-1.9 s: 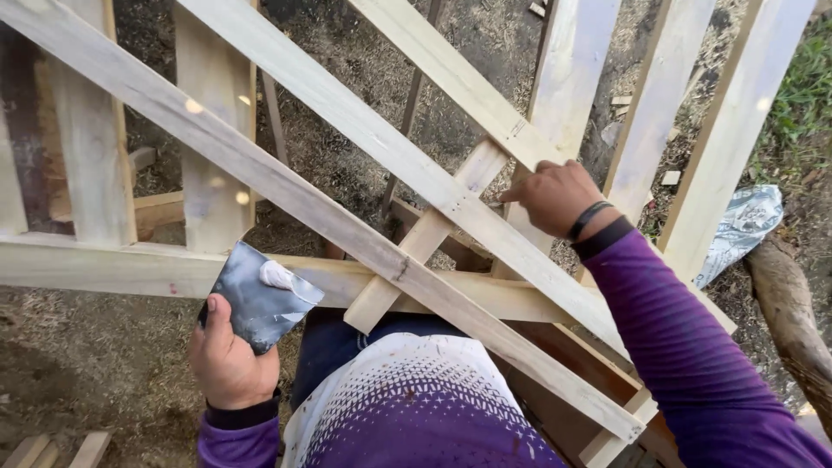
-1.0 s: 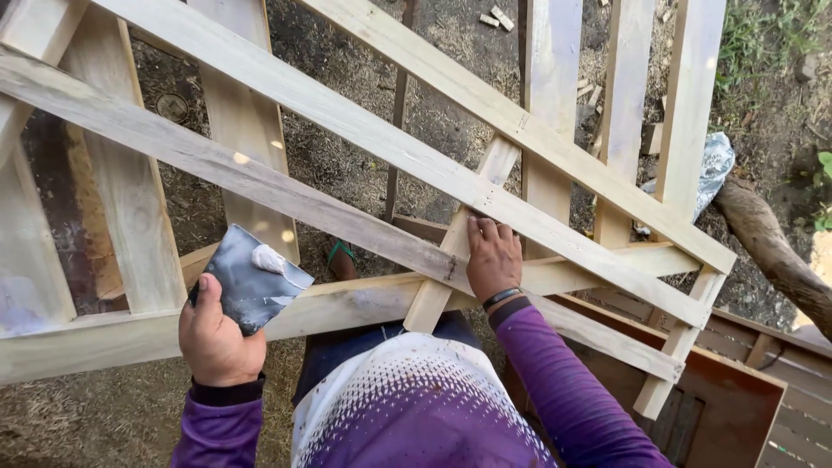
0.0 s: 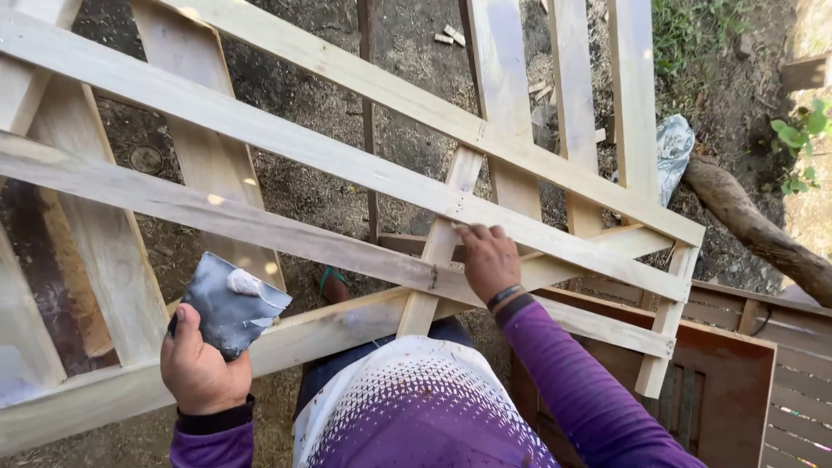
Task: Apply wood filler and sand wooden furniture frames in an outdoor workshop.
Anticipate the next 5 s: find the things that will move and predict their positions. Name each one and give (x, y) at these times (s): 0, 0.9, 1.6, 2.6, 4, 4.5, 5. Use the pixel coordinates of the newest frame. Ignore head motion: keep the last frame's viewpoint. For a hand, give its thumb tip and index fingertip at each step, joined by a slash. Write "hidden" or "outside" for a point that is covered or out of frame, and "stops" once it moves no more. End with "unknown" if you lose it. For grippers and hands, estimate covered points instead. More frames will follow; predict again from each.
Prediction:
metal scraper with blob of filler: (233, 304) (245, 300) (246, 314) (360, 368) (568, 313) (516, 330) (535, 384)
metal putty spreader blade: (460, 230) (438, 229) (485, 246) (496, 407) (684, 414) (718, 293) (709, 274)
left hand: (179, 306)/(203, 288) (194, 300)/(219, 280) (194, 334)/(215, 309) (351, 363)/(374, 335) (576, 293)/(571, 289) (517, 312)/(511, 304) (532, 375)/(519, 366)
right hand: (472, 254)/(454, 238) (455, 248)/(438, 236) (491, 252)/(479, 235) (518, 412)/(513, 368) (687, 429)/(686, 414) (722, 303)/(718, 289) (713, 275)/(707, 263)

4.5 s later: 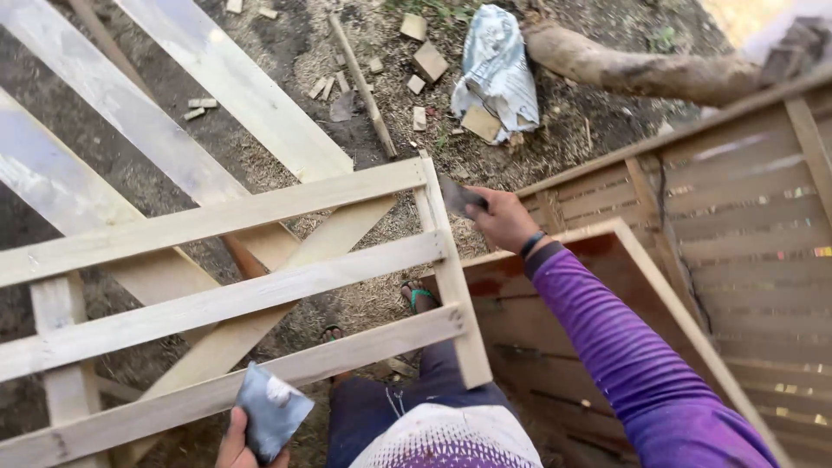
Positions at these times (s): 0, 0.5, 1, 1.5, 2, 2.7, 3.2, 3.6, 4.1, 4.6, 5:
metal scraper with blob of filler: (270, 409) (357, 431) (354, 441) (355, 440) (353, 443) (351, 435) (348, 433) (351, 434) (351, 432) (354, 434) (385, 344)
metal putty spreader blade: (459, 198) (427, 189) (415, 176) (410, 177) (406, 178) (419, 179) (416, 163) (417, 178) (420, 182) (424, 155) (434, 258)
left hand: (239, 403)/(256, 385) (324, 436)/(336, 420) (319, 457)/(327, 437) (322, 457)/(332, 437) (317, 453)/(324, 435) (317, 453)/(326, 432) (314, 450)/(320, 431) (314, 452)/(320, 432) (314, 449)/(320, 431) (319, 448)/(326, 428) (351, 361)/(362, 341)
right hand: (467, 206)/(461, 191) (432, 186)/(413, 181) (428, 184)/(410, 178) (425, 181)/(406, 176) (423, 181)/(403, 177) (426, 184)/(419, 175) (428, 169)/(422, 155) (431, 181)/(419, 170) (433, 173)/(424, 164) (442, 169)/(433, 168) (468, 251)/(440, 250)

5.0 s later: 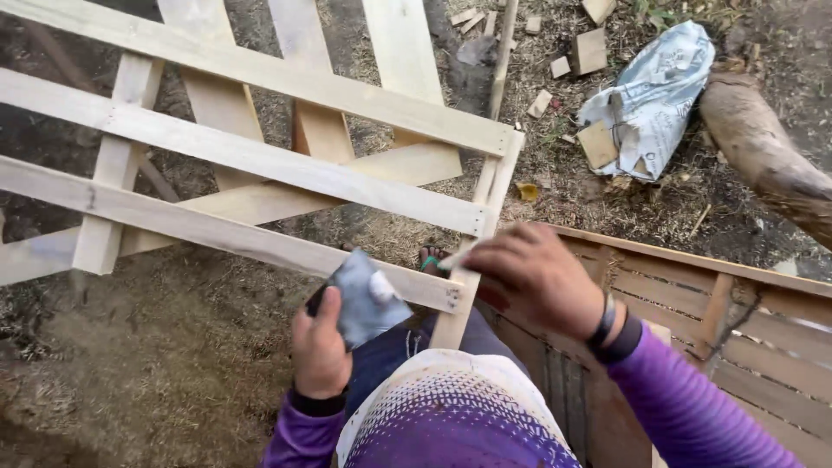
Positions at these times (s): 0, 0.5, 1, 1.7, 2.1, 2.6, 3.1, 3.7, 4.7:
metal scraper with blob of filler: (363, 298) (358, 281) (337, 307) (325, 314) (325, 317) stops
metal putty spreader blade: (455, 260) (453, 283) (491, 164) (502, 171) (520, 164) (506, 181) (513, 173) (529, 163) (507, 196)
left hand: (325, 291)/(347, 281) (324, 274)/(347, 269) (301, 300)/(319, 289) (288, 305)/(308, 293) (288, 311)/(308, 304) (286, 311)/(305, 301) (283, 315)/(304, 309) stops
right hand: (491, 275)/(466, 257) (489, 287)/(453, 279) (515, 184)/(489, 170) (526, 199)/(487, 193) (529, 192)/(498, 185) (530, 221)/(491, 200) (529, 202)/(496, 196) (538, 186)/(510, 168) (520, 225)/(491, 206)

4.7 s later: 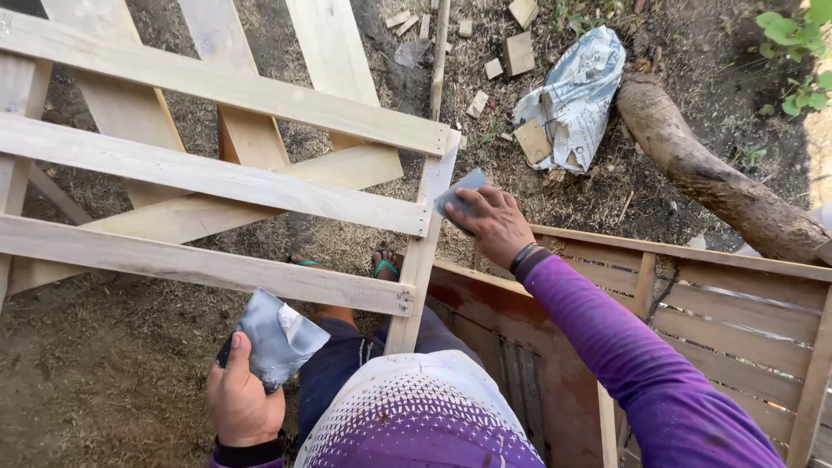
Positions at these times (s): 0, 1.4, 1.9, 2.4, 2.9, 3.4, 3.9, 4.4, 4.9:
metal scraper with blob of filler: (277, 338) (281, 335) (283, 341) (279, 344) (278, 340) (277, 346) (293, 390) outside outside
metal putty spreader blade: (462, 195) (463, 197) (472, 151) (462, 258) (449, 254) (446, 269) (407, 309) (326, 390) outside
left hand: (232, 335)/(254, 325) (238, 335)/(259, 324) (239, 339)/(263, 327) (236, 344)/(259, 331) (232, 343)/(256, 332) (236, 347)/(265, 337) (290, 438)/(286, 379) outside outside
right hand: (475, 223)/(447, 206) (477, 213)/(453, 204) (498, 160)/(469, 156) (482, 269)/(454, 265) (466, 284)/(436, 270) (466, 273)/(443, 267) (426, 307)/(401, 277) (323, 376)/(304, 347) outside

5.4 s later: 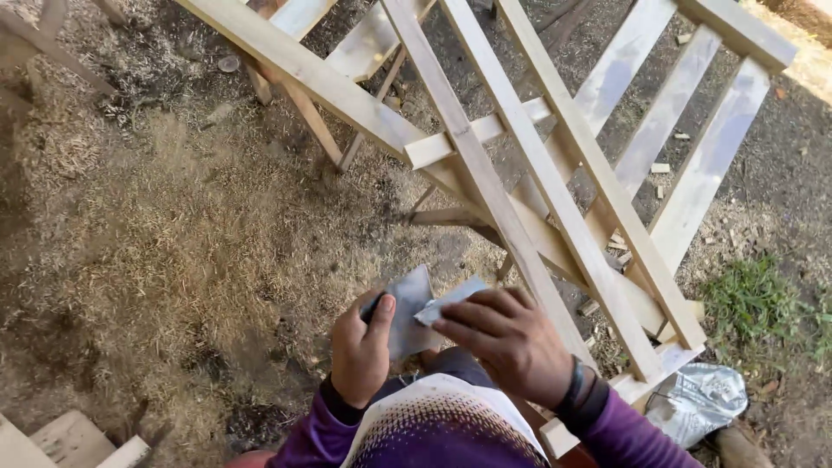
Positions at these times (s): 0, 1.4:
metal scraper with blob of filler: (406, 312) (272, 348)
metal putty spreader blade: (451, 303) (473, 252)
left hand: (388, 295)/(396, 300) (273, 375)/(242, 349)
right hand: (468, 341)/(441, 317) (488, 260)/(469, 255)

